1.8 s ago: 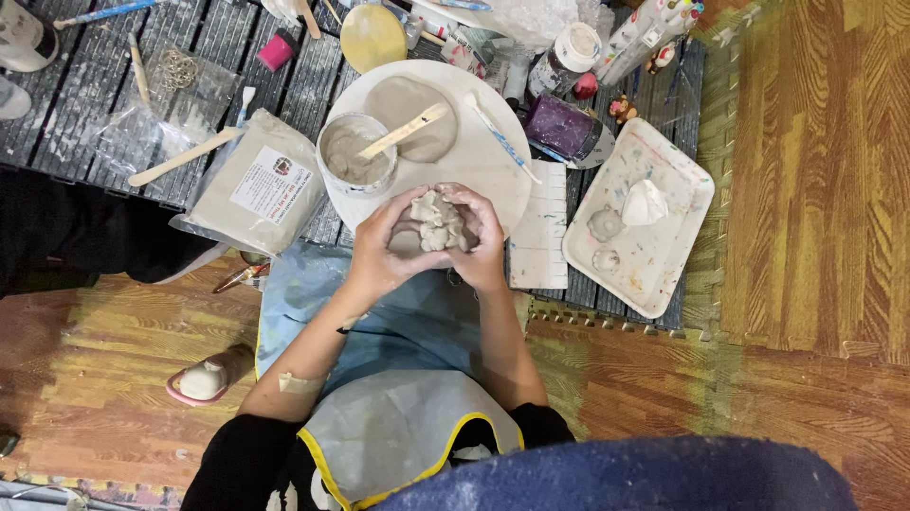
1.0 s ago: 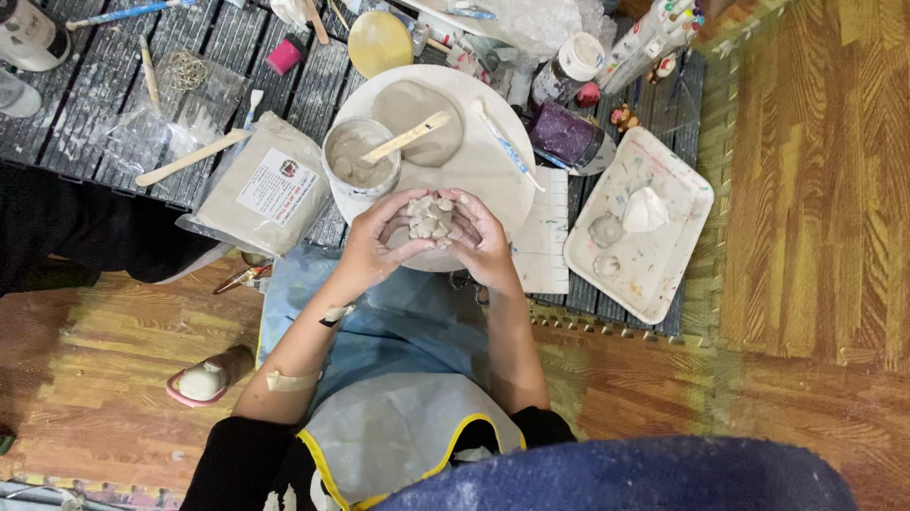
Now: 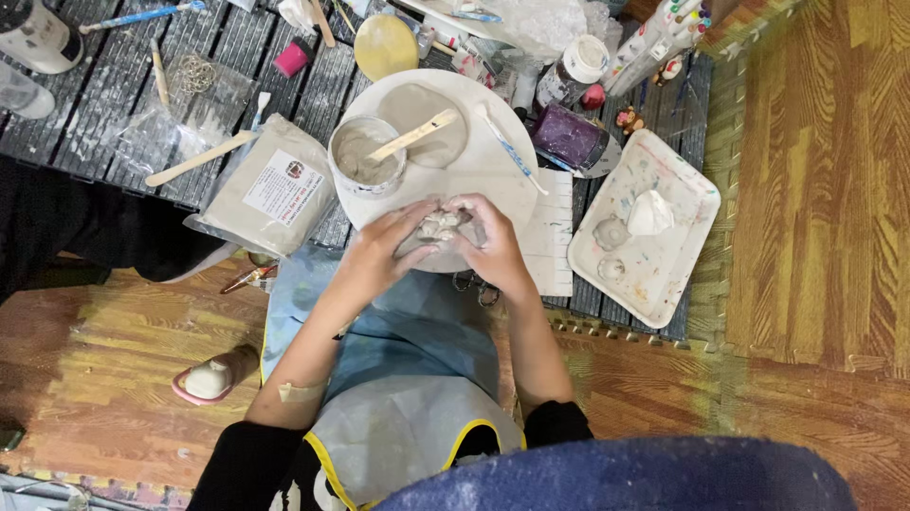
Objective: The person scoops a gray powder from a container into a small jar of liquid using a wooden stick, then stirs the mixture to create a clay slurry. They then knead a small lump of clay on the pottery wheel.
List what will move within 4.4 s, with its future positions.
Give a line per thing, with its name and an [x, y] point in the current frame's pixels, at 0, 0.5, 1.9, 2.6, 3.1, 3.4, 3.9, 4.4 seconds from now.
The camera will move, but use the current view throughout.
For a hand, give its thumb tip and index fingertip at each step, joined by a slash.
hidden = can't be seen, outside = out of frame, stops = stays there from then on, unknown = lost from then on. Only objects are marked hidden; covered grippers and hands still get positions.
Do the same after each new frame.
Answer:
lump of gray clay: [439, 226] [445, 220] [426, 218] [418, 213] [428, 215] stops
left hand: [433, 250]/[431, 206] [436, 235]/[438, 196] [415, 236]/[418, 197] [412, 231]/[414, 199] [415, 233]/[412, 206] [414, 234]/[425, 203] [416, 232]/[425, 217] [415, 237]/[419, 225]
right hand: [450, 235]/[450, 205] [457, 234]/[456, 199] [424, 227]/[432, 188] [437, 206]/[431, 187] [457, 204]/[449, 194] [449, 215]/[444, 203] [449, 220]/[454, 215] [449, 236]/[448, 219]

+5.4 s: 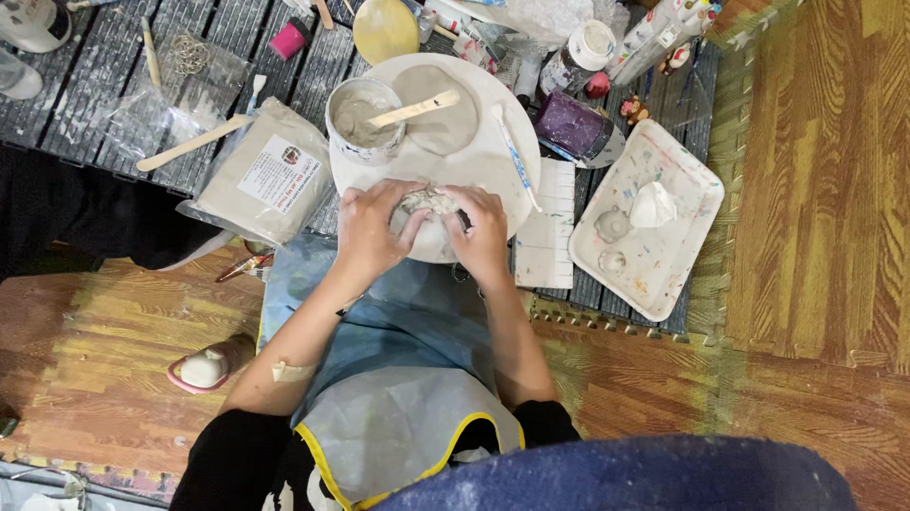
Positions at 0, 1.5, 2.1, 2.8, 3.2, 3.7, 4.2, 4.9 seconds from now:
left hand: [425, 212]/[422, 187] [402, 227]/[399, 187] [410, 230]/[387, 175] [411, 209]/[396, 176] [415, 212]/[410, 198] [423, 236]/[413, 191] [426, 215]/[413, 180] [426, 198]/[413, 174]
right hand: [449, 214]/[443, 190] [420, 220]/[417, 187] [426, 210]/[422, 188] [468, 191]/[451, 175] [486, 185]/[469, 178] [457, 195]/[452, 177] [452, 228]/[463, 187] [452, 214]/[450, 181]

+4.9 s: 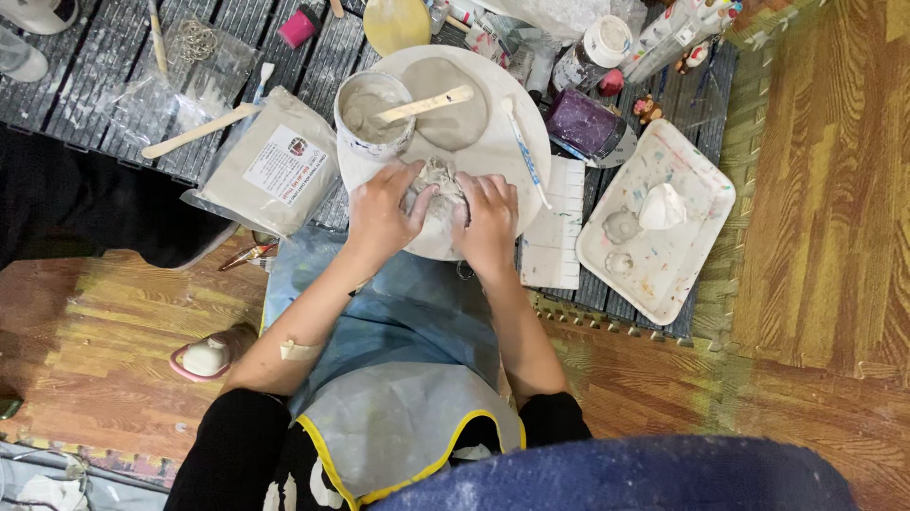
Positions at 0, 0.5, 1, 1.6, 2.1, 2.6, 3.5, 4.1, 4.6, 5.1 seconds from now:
lump of gray clay: [439, 187] [459, 188] [451, 202] [443, 206] [452, 200] [455, 202] [453, 201] [445, 194] [440, 194] [441, 188]
left hand: [434, 190]/[422, 166] [440, 224]/[427, 198] [444, 233]/[420, 225] [430, 226]/[436, 176] [439, 209]/[444, 183] [440, 200]/[441, 185] [450, 217]/[436, 167] [441, 205]/[441, 175] [431, 197]/[429, 176] [436, 199]/[432, 166]
right hand: [460, 208]/[459, 175] [482, 197]/[504, 159] [451, 223]/[468, 177] [453, 220]/[454, 179] [465, 211]/[455, 176] [470, 209]/[461, 187] [456, 223]/[462, 196] [456, 208]/[458, 175] [457, 194]/[455, 174] [450, 202]/[454, 173]

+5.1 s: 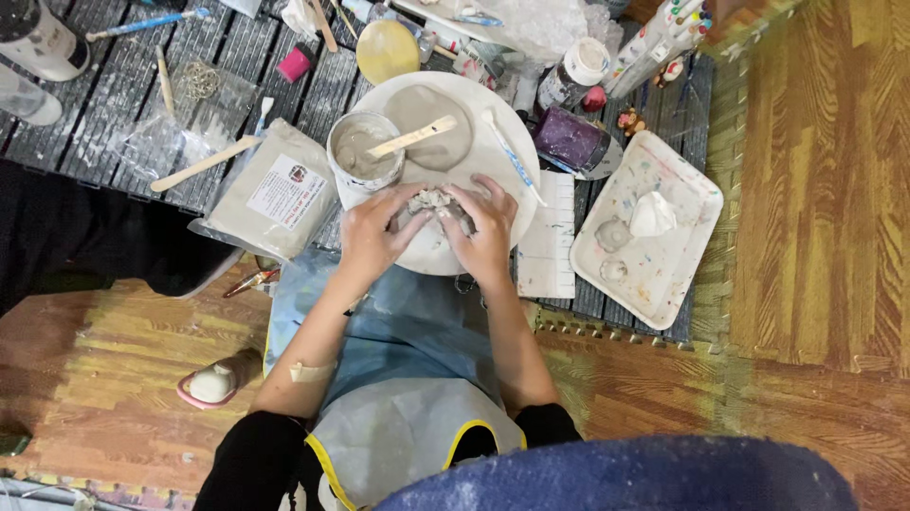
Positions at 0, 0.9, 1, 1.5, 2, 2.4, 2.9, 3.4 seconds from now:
lump of gray clay: [434, 203] [445, 211] [443, 211] [450, 214] [453, 215] [451, 203] [454, 210] [443, 227]
left hand: [429, 214]/[424, 183] [425, 223]/[422, 200] [423, 218]/[415, 203] [422, 228]/[409, 195] [432, 229]/[430, 189] [434, 214]/[426, 185] [433, 223]/[427, 202] [421, 254]/[414, 192]
right hand: [443, 217]/[446, 188] [460, 209]/[471, 197] [461, 210]/[468, 196] [466, 209]/[479, 195] [446, 238]/[476, 196] [450, 218]/[465, 184] [466, 231]/[471, 202] [463, 255]/[468, 214]

